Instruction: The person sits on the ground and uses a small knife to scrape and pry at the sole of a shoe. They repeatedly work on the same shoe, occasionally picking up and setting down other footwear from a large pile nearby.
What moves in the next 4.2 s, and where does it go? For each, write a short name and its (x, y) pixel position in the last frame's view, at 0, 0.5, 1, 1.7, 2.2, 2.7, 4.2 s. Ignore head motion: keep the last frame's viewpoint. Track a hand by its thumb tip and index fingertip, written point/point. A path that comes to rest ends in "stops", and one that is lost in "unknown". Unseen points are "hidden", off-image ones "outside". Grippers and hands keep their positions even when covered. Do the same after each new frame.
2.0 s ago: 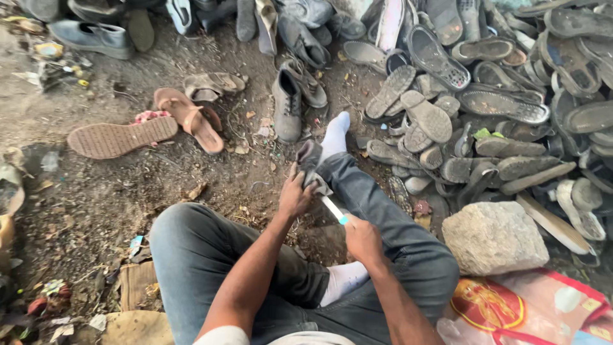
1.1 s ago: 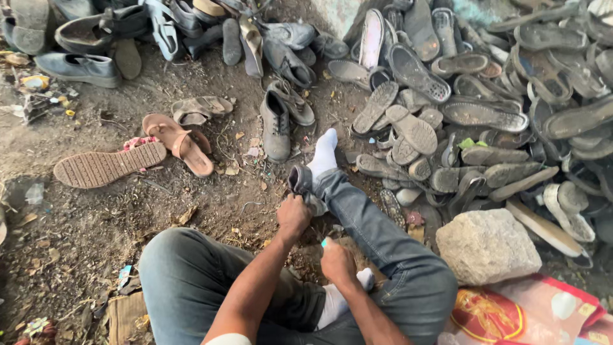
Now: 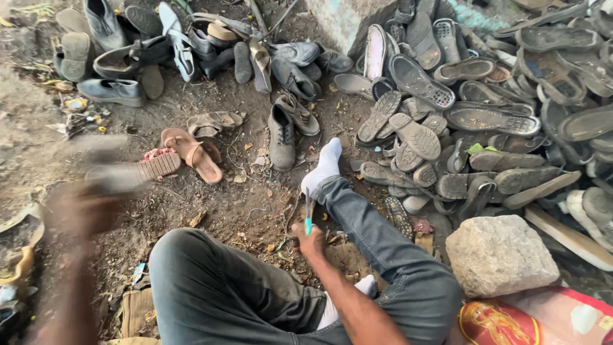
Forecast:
small knife with teal handle: (308, 217) (332, 216) (346, 209) (322, 216) (310, 225) (320, 249) (320, 249)
worn gray shoe: (115, 176) (308, 210) hidden hidden hidden hidden hidden
tan thong sandal: (193, 155) (193, 155) (192, 144) (265, 200) (276, 204) (285, 193) (276, 237)
left hand: (148, 219)/(147, 219) (171, 187)/(167, 182) (209, 158)/(191, 155) (281, 199)/(278, 198) (266, 221)/(256, 220) (285, 200)/(281, 189) (207, 169)/(209, 170)
right hand: (298, 229)/(300, 232) (318, 221)/(316, 221) (339, 206)/(333, 220) (318, 224)/(316, 233) (311, 236)/(321, 230) (287, 206)/(282, 208) (300, 286)/(301, 289)

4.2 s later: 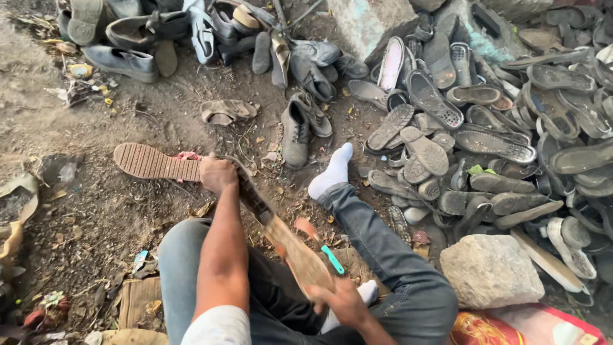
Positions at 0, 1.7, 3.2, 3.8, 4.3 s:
small knife with teal handle: (329, 256) (325, 239) (331, 235) (337, 242) (343, 248)
pink sandal with ribbed brown sole: (161, 164) (191, 170) (277, 198) (306, 216) (307, 217)
left hand: (215, 163)/(216, 165) (227, 163)/(223, 153) (297, 193)/(295, 191) (319, 218)/(320, 216) (299, 210)/(299, 213)
right hand: (315, 295)/(314, 297) (340, 248)/(343, 236) (334, 232)/(335, 220) (330, 222)/(318, 225) (310, 229)/(310, 227)

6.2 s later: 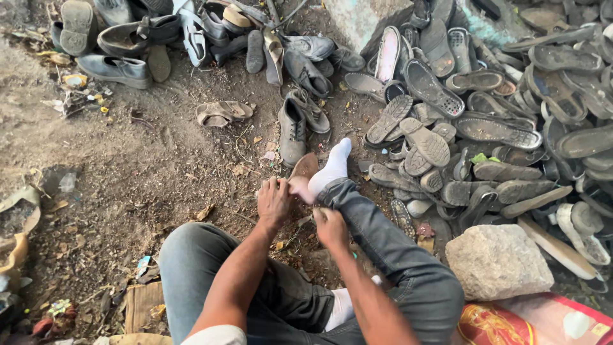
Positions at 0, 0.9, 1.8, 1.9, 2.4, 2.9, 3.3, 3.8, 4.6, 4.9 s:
small knife with teal handle: hidden (325, 223) (313, 204) (310, 199) (309, 203) (303, 199) (292, 235) (288, 189) (311, 220) (328, 223)
pink sandal with ribbed brown sole: (301, 179) (301, 180) (279, 182) (279, 181) (278, 185) (276, 180) (270, 182) (266, 187) (302, 182) (302, 183)
left hand: (286, 195)/(280, 178) (306, 201)/(294, 204) (293, 191)/(292, 199) (293, 191)/(292, 197) (292, 190)/(293, 194) (290, 190)/(293, 198) (283, 189)/(291, 196) (283, 197)/(290, 201) (289, 202)/(275, 186) (296, 206)/(290, 201)
right hand: (314, 214)/(318, 214) (324, 233)/(329, 234) (317, 215)/(316, 208) (314, 208)/(313, 201) (314, 209)/(309, 203) (309, 211)/(307, 208) (301, 243)/(299, 242) (300, 201)/(294, 194) (311, 236)/(320, 236) (317, 232)/(321, 233)

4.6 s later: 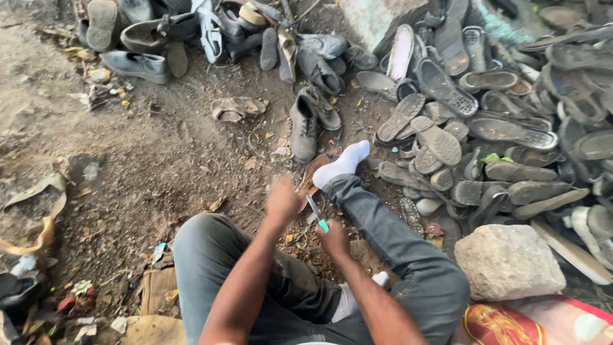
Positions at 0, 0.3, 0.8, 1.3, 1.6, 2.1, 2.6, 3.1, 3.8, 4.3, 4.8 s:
small knife with teal handle: (318, 214) (334, 217) (368, 200) (307, 122) (285, 114) (312, 192) hidden hidden (501, 213) (503, 217) hidden
pink sandal with ribbed brown sole: (311, 175) (311, 177) (351, 210) hidden hidden hidden hidden hidden hidden hidden hidden
gray lace-up ankle boot: (304, 129) (304, 129) (304, 129) (304, 129) (292, 129) (287, 194) (297, 192) (303, 187) (294, 192) (295, 193) (299, 199)
left hand: (298, 194)/(284, 179) (304, 199)/(298, 194) (288, 183)/(282, 190) (299, 177)/(292, 180) (280, 165)/(277, 168) (259, 164)/(260, 163) (283, 199)/(284, 199) (283, 200)/(283, 200) (281, 204)/(279, 205) (282, 205)/(281, 209) (291, 205)/(292, 210)
right hand: (318, 230)/(327, 230) (324, 226)/(328, 227) (351, 202)/(349, 200) (312, 136)/(314, 131) (290, 126)/(293, 126) (314, 201)/(310, 192) (505, 243)/(507, 245) (527, 229)/(526, 232) (503, 230)/(503, 229) (541, 240)/(541, 241) (538, 248)/(544, 241)

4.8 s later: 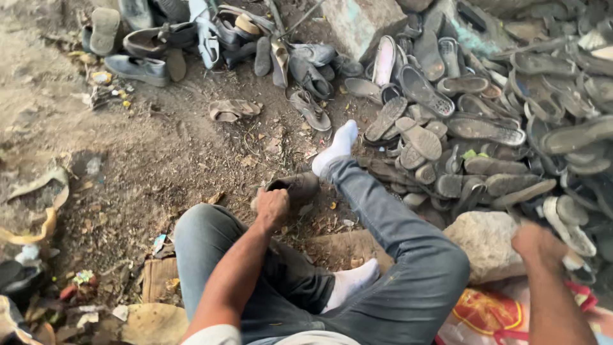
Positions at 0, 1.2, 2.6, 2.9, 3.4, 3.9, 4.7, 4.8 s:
small knife with teal handle: hidden hidden (324, 250) (321, 251) (327, 228) (326, 229) (323, 231) (320, 231)
gray lace-up ankle boot: (290, 192) (298, 182) (328, 197) (339, 195) (339, 192) (336, 195) (307, 187) (305, 180)
left hand: (283, 200)/(283, 205) (292, 204)/(291, 208) (335, 212)/(336, 211) (337, 206)/(338, 205) (339, 200)/(340, 200) (330, 216)/(341, 211) (327, 204)/(321, 202) (326, 198)/(321, 195)
right hand: (509, 229)/(514, 223) (307, 213)/(304, 206) (326, 264)/(328, 259) (320, 258)/(318, 257) (321, 235)/(317, 237) (314, 230)/(310, 232) (324, 233)/(323, 230) (320, 232)/(320, 231)

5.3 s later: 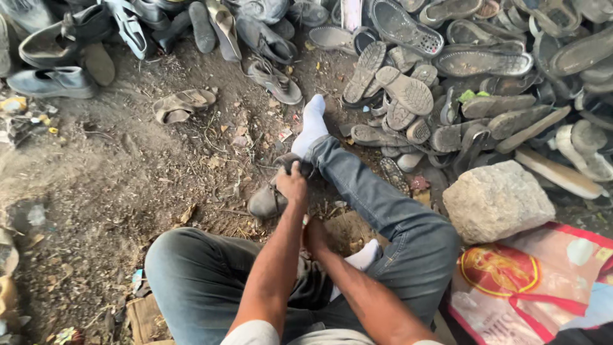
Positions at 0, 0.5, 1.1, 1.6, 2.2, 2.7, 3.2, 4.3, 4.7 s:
small knife with teal handle: (306, 220) (304, 208) (293, 209) (286, 225) (297, 213) (299, 254) (301, 240) (156, 221) (284, 174)
gray lace-up ankle boot: (279, 190) (269, 189) (271, 185) (267, 183) (288, 181) (285, 194) (290, 197) (281, 198) (274, 202)
left hand: (295, 162)/(291, 165) (290, 183)/(288, 182) (284, 177)/(281, 173) (279, 179)/(277, 174) (291, 190)/(281, 171) (293, 183)/(286, 184) (281, 184)/(286, 188) (280, 183)/(270, 166) (273, 190)/(268, 187)
right hand: (302, 218)/(301, 222) (304, 213)/(305, 213) (294, 207)/(293, 206) (290, 229)/(286, 225) (301, 224)/(299, 220) (305, 255)/(303, 250) (297, 249)/(299, 249) (246, 183)/(253, 170) (295, 178)/(293, 178)

